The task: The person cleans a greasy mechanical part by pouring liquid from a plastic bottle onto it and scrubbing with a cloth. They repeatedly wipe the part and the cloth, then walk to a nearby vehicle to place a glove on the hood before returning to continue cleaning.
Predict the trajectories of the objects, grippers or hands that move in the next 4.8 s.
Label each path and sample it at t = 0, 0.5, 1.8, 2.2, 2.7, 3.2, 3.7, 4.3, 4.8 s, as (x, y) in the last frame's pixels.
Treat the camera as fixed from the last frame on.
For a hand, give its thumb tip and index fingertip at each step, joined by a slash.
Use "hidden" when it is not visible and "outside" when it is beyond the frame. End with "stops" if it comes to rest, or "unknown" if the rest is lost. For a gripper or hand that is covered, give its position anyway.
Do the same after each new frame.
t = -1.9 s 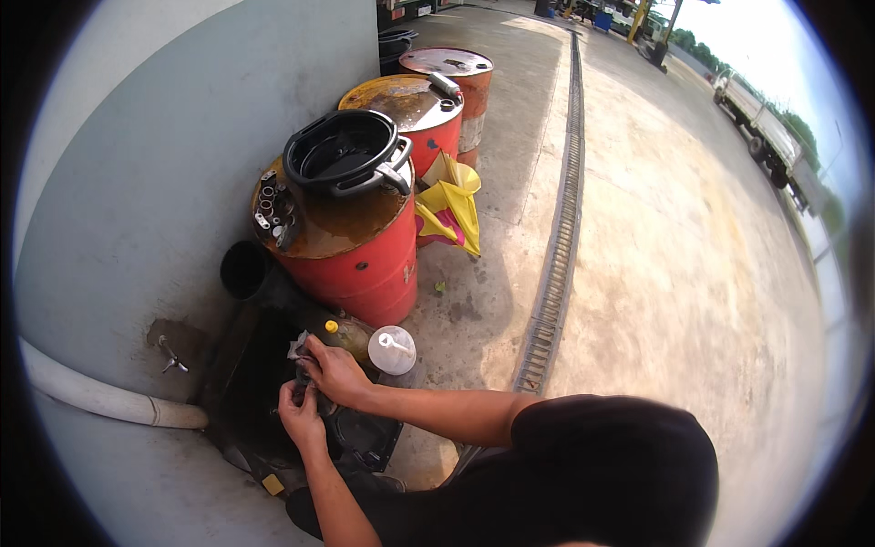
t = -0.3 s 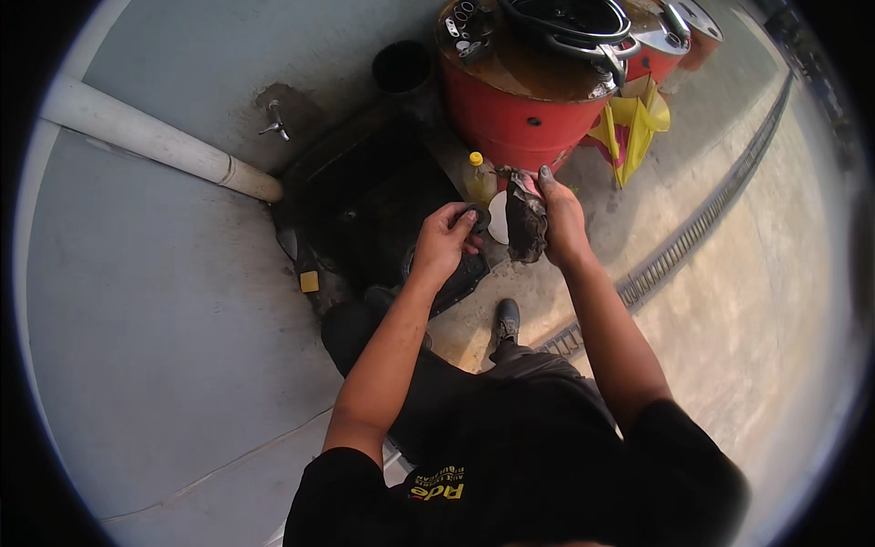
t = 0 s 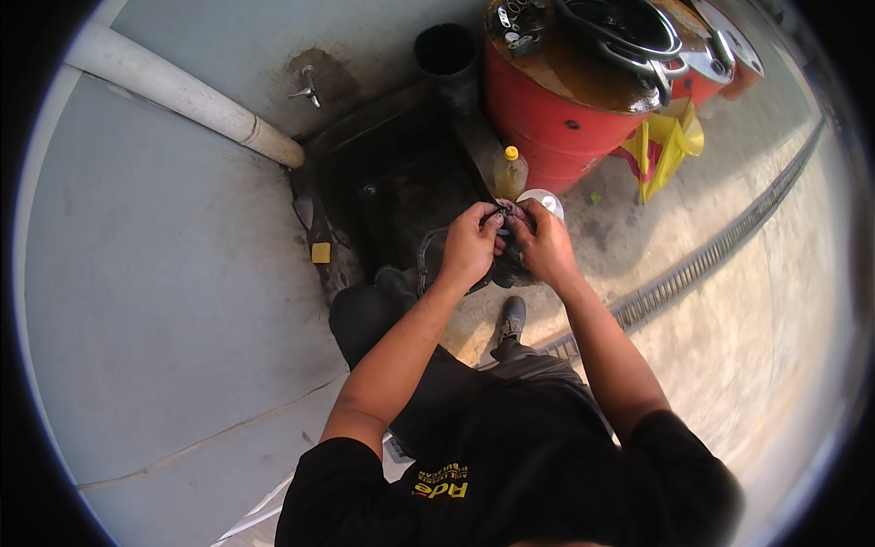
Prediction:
dirty grey and pink rag: (513, 249) (508, 259) (501, 205) (517, 205) (456, 210) (505, 214) (495, 199) (492, 207) (491, 218)
small dark metal ring: (495, 215) (494, 211) hidden hidden (438, 180) (466, 191) (477, 194) (478, 183) (479, 179)
left hand: (499, 216)/(504, 216) (488, 205)/(487, 208) (479, 187)/(474, 193) (476, 184)/(465, 181) (434, 185)/(432, 189) (467, 189)/(468, 195) (482, 195)/(484, 198) (479, 184)/(474, 188) (480, 181)/(479, 185)
right hand: (512, 220)/(519, 211) (507, 202)/(503, 212) (492, 178)/(486, 176) (484, 168)/(482, 168) (445, 180)/(454, 182) (499, 168)/(491, 171) (493, 194)/(496, 183) (492, 186)/(500, 187) (490, 187)/(492, 186)

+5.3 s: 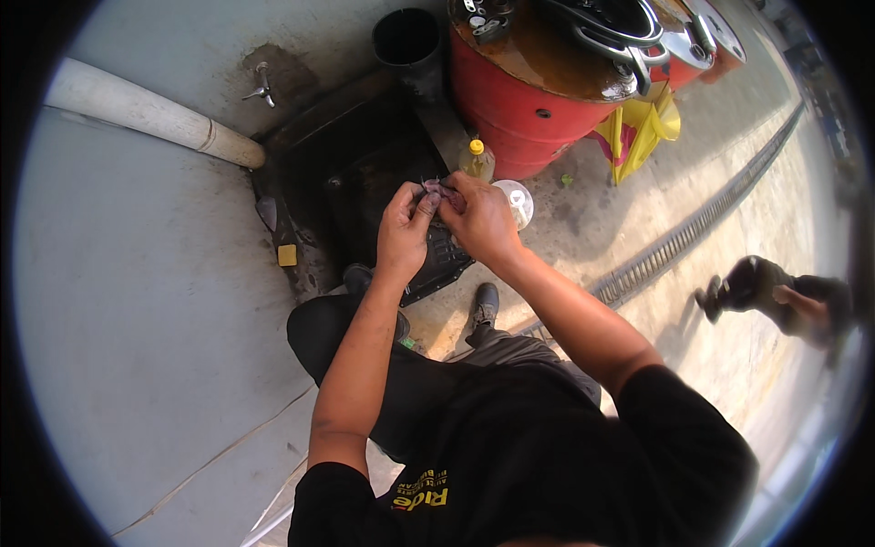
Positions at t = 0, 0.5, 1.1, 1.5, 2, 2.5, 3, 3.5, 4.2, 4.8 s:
dirty grey and pink rag: (446, 198) (443, 200) (458, 250) (463, 238) (463, 219) (464, 248) (480, 269) (469, 294) (467, 367) (596, 353)
small dark metal ring: (429, 193) (426, 192) (438, 190) (437, 193) (454, 191) (455, 204) (484, 220) (491, 248) (472, 318) (643, 333)
left hand: (437, 196)/(436, 201) (432, 193)/(433, 203) (437, 191)/(438, 202) (426, 187)/(435, 197) (450, 198)/(448, 204) (444, 205)/(447, 213) (470, 222)/(473, 211) (438, 264)/(460, 258) (449, 338)/(468, 325) (610, 332)/(617, 330)
right hand: (445, 200)/(451, 193) (440, 201)/(450, 190) (443, 201)/(446, 204) (470, 191)/(460, 193) (464, 197)/(468, 198) (469, 205)/(470, 213) (482, 232)/(487, 235) (479, 258)/(477, 253) (473, 329)/(468, 318) (644, 345)/(648, 322)

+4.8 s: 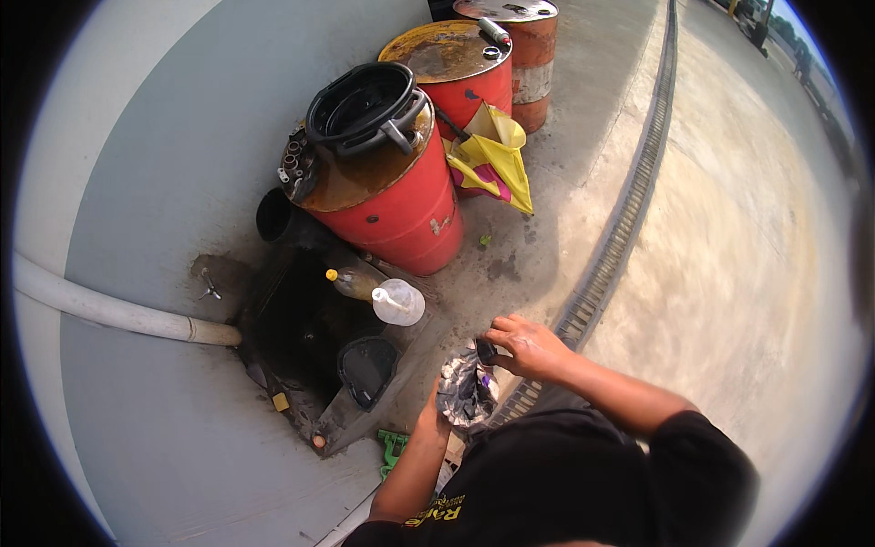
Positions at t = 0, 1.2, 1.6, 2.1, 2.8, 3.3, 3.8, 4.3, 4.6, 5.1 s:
dirty grey and pink rag: (466, 387) (667, 56) (656, 24) outside outside outside outside outside outside outside
small dark metal ring: (485, 350) (676, 50) (661, 12) outside outside outside outside outside outside outside
left hand: (471, 363)/(481, 358) (668, 48)/(671, 51) (655, 17)/(659, 20) outside outside outside outside outside outside outside
right hand: (495, 360)/(486, 338) (677, 49)/(675, 50) (662, 13)/(662, 12) outside outside outside outside outside outside outside

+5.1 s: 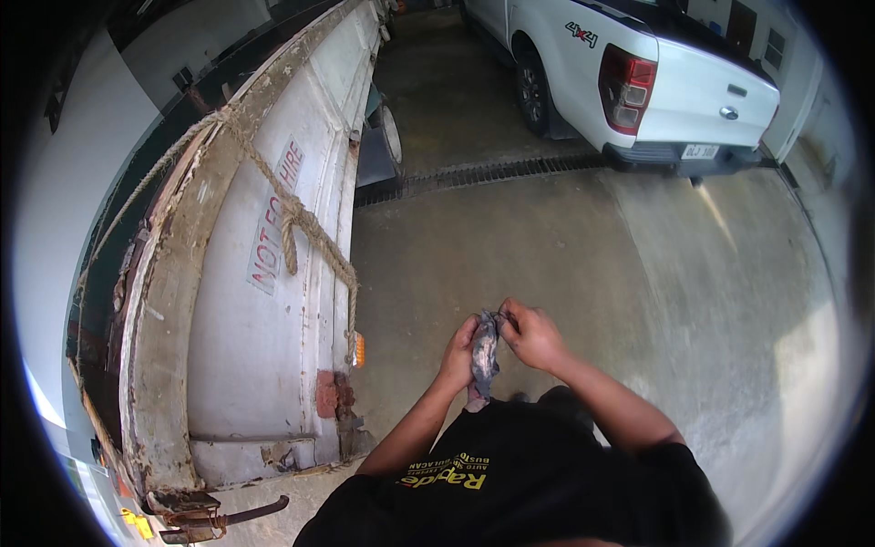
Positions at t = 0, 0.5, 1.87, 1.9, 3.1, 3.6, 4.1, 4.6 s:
dirty grey and pink rag: (484, 356) (516, 156) (435, 25) (433, 25) (402, 20) (411, 22) (418, 17) (447, 20)
small dark metal ring: (499, 319) (522, 125) hidden hidden hidden hidden hidden hidden
left hand: (479, 328)/(486, 329) (514, 138)/(513, 141) (428, 23)/(432, 24) (428, 21)/(431, 23) (397, 18)/(399, 20) (404, 22)/(406, 25) (412, 17)/(413, 20) (443, 21)/(443, 24)
right hand: (502, 326)/(508, 317) (526, 126)/(525, 124) (434, 20)/(434, 20) (434, 20)/(433, 20) outside outside outside outside

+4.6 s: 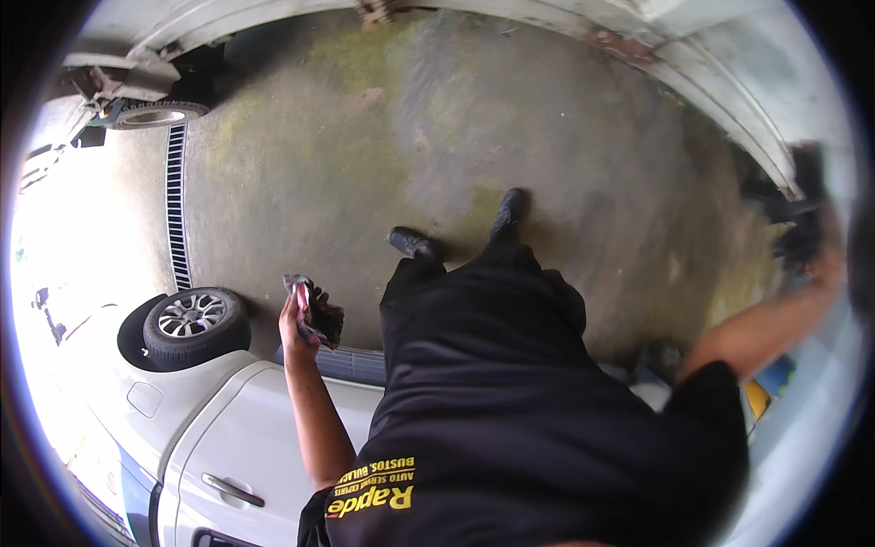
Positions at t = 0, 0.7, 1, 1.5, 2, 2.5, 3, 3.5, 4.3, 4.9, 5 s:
dirty grey and pink rag: (316, 312) (205, 333) (178, 337) (148, 328) (93, 285) (79, 275) (51, 235) (55, 233) (38, 204) hidden hidden
black work gloves: (800, 241) (263, 228) (179, 201) hidden hidden hidden hidden hidden hidden hidden hidden
left hand: (294, 292)/(306, 285) (193, 323)/(199, 318) (168, 330)/(175, 325) (143, 327)/(145, 322) (89, 284)/(93, 281) (78, 275)/(79, 273) (50, 235)/(52, 233) (53, 234)/(55, 231) (36, 204)/(38, 202) unknown
right hand: (819, 188)/(828, 165) (314, 202)/(305, 210) (216, 186)/(223, 193) (130, 232)/(135, 226) (102, 231)/(104, 228) (92, 213)/(93, 213) (72, 186)/(73, 186) (72, 180)/(73, 178) (56, 171)/(57, 170) unknown

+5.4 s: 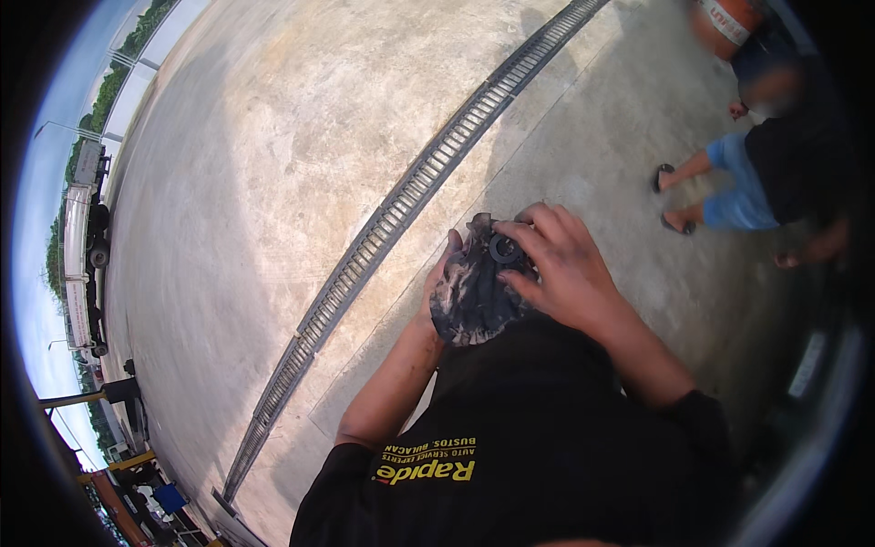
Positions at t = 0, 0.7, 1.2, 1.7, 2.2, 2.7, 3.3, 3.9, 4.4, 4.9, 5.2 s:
dirty grey and pink rag: (477, 284) outside outside outside outside outside outside outside outside hidden hidden
small dark metal ring: (505, 248) hidden hidden hidden hidden hidden hidden hidden outside hidden hidden
left hand: (451, 230)/(500, 225) outside outside unknown
right hand: (511, 271)/(509, 235) outside outside unknown

